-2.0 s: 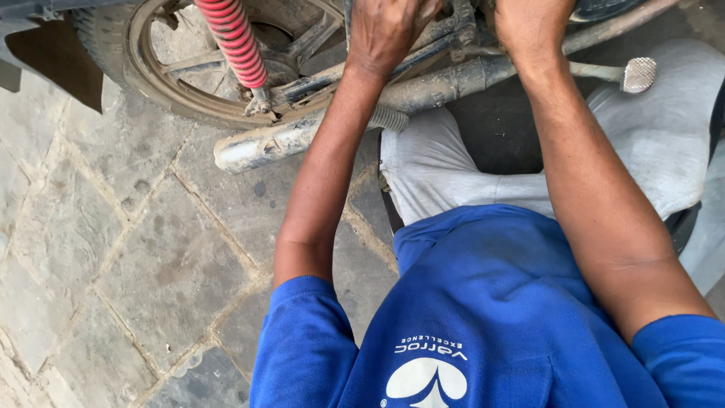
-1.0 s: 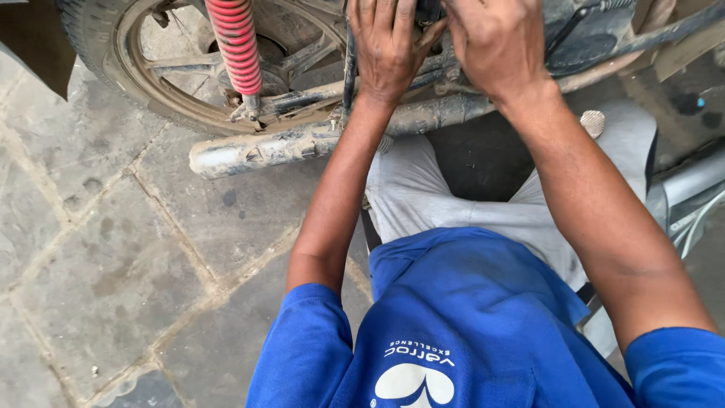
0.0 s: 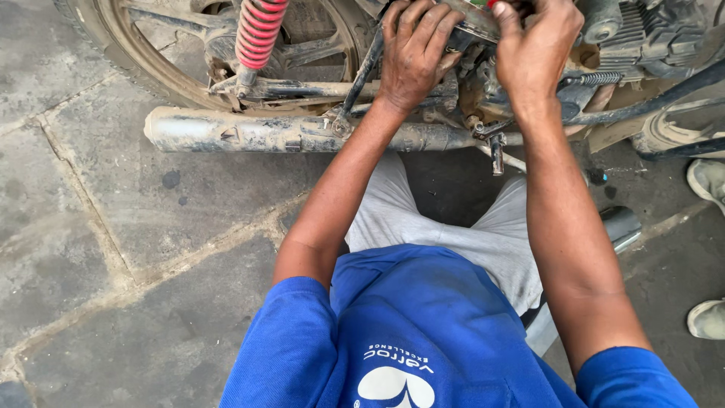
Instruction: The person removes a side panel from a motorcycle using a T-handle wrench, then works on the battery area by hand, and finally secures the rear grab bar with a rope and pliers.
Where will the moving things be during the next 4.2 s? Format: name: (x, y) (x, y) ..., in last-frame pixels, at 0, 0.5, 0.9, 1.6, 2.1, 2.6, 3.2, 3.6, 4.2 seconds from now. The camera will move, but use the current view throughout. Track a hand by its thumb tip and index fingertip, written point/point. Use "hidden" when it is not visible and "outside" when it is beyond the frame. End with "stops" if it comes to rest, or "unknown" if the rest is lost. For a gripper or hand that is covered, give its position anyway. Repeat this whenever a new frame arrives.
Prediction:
left hand: (457, 51)/(458, 14) (458, 49)/(456, 9) (465, 47)/(460, 6) (466, 37)/outside (438, 69)/(430, 31) (420, 110)/(416, 75) (446, 107)/(447, 79) (544, 136)/(528, 129) outside
right hand: (498, 8)/outside (485, 22)/(483, 12) (486, 22)/(483, 12) (492, 24)/(487, 18) (497, 3)/outside outside outside outside outside

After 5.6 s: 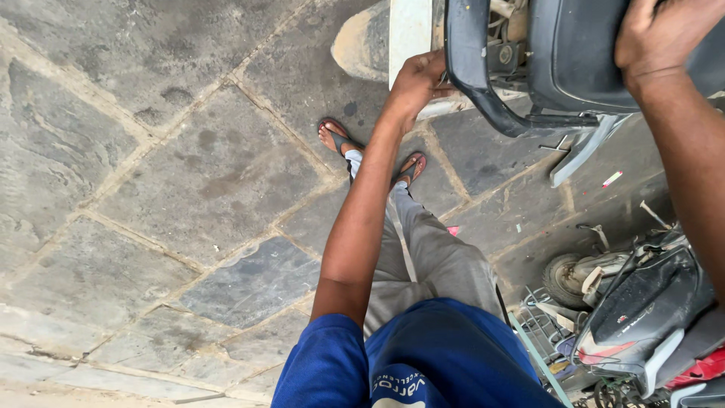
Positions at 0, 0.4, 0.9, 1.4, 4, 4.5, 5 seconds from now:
grey sleeved cable with orange wire: hidden (450, 81) (393, 142) hidden (449, 200) (388, 166) (408, 110)
left hand: (446, 52)/(460, 58) (438, 85)/(448, 95) (365, 167)/(375, 176) (448, 179)/(431, 143) (417, 230)/(422, 221) (323, 182)/(320, 177) (440, 72)/(453, 71)
right hand: outside/(660, 2) (666, 4)/(655, 7) (636, 1)/(640, 7) (620, 15)/(629, 9) unknown

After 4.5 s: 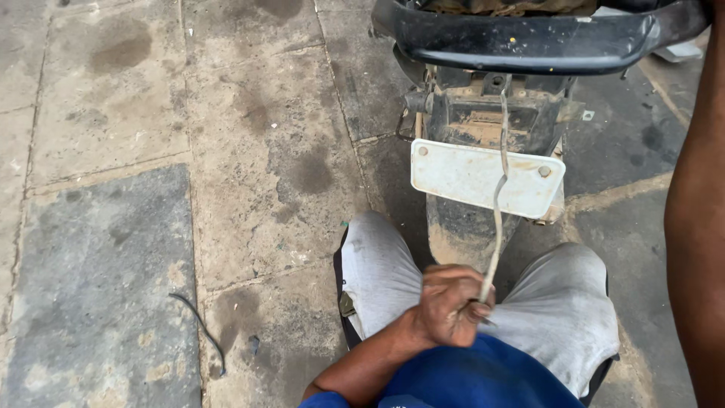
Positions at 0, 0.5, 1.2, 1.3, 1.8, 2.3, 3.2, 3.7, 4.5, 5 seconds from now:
grey sleeved cable with orange wire: (498, 198) (431, 153) (550, 175) (551, 177) (448, 177) (442, 184) (474, 183) (505, 159) (486, 158) (483, 151)
wiring harness with white connector: hidden hidden hidden hidden hidden hidden (511, 41) (521, 37) (501, 103) (491, 106)
left hand: (494, 299)/(485, 301) (400, 103)/(404, 86) (564, 243)/(577, 204) (579, 256)/(595, 222) (418, 242)/(430, 247) (406, 259)/(423, 263) (433, 192)/(432, 174) (497, 93)/(473, 54) (507, 101)/(502, 82) (496, 108)/(490, 84)

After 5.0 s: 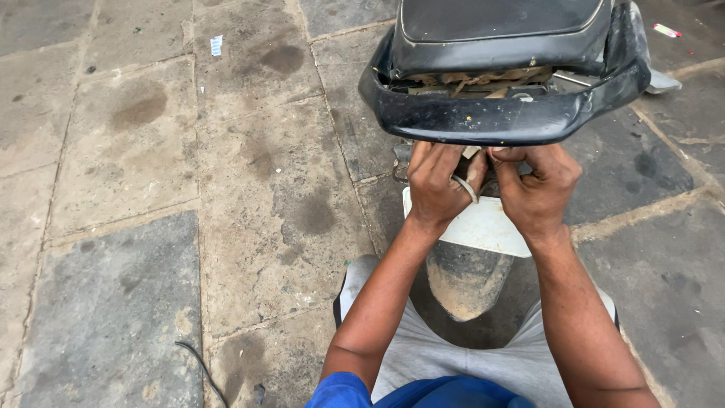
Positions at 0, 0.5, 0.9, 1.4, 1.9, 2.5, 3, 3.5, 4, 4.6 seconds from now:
grey sleeved cable with orange wire: (470, 193) (457, 203) (451, 218) (474, 225) (462, 252) (455, 246) (468, 246) (411, 254) (352, 238) (263, 310)
wiring harness with white connector: (472, 152) (473, 159) (473, 164) (474, 170) (462, 169) (473, 171) (482, 173) (466, 174) (465, 165) (497, 162)
left hand: (477, 153)/(468, 133) (470, 166)/(470, 144) (468, 185)/(458, 173) (476, 189)/(466, 192) (467, 220)/(453, 226) (455, 207)/(457, 230) (455, 230)/(455, 247) (386, 304)/(381, 322) (293, 270)/(287, 255) (487, 183)/(466, 164)
right hand: (493, 147)/(499, 148) (498, 162)/(499, 156) (492, 160)/(500, 155) (491, 151)/(500, 150) (490, 152)/(503, 149) (475, 163)/(476, 157) (518, 142)/(523, 149) (514, 144)/(524, 155) (498, 155)/(503, 152) (546, 140)/(540, 140)

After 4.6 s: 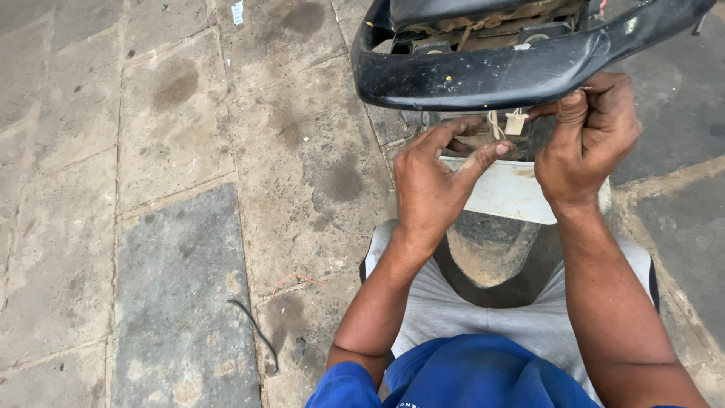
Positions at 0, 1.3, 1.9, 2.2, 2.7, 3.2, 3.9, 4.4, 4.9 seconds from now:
wiring harness with white connector: (512, 122) (502, 125) (507, 127) (488, 121) (554, 91) (538, 98) (519, 110) (511, 107) (517, 107)
left hand: (498, 150)/(475, 129) (383, 247)/(390, 262) (326, 281)/(308, 266) (418, 172)/(409, 151) (550, 112)/(542, 84) (536, 109)/(529, 84) (529, 108)/(519, 96) (517, 103)/(512, 97) (526, 115)/(517, 100)
right hand: (569, 92)/(566, 90) (568, 88)/(560, 92) (570, 91)/(562, 92) (567, 84)/(568, 78) (566, 90)/(576, 94) (563, 88)/(569, 93) (539, 116)/(542, 128) (592, 137)/(603, 111) (534, 109)/(537, 98)

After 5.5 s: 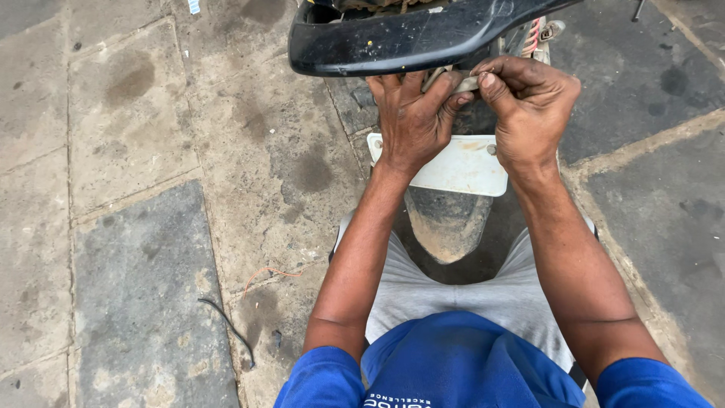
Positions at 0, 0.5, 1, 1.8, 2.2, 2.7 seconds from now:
wiring harness with white connector: (462, 85) (461, 89) (454, 87) (447, 78) (445, 84) (446, 100)
left hand: (471, 97)/(461, 83) (469, 96)/(458, 79) (460, 99)/(444, 55) (449, 89)/(434, 48) (451, 89)/(433, 55) (449, 94)/(431, 66)
right hand: (479, 74)/(482, 69) (474, 95)/(480, 75) (490, 67)/(493, 75) (463, 82)/(477, 90) (466, 82)/(476, 92) (467, 85)/(470, 96)

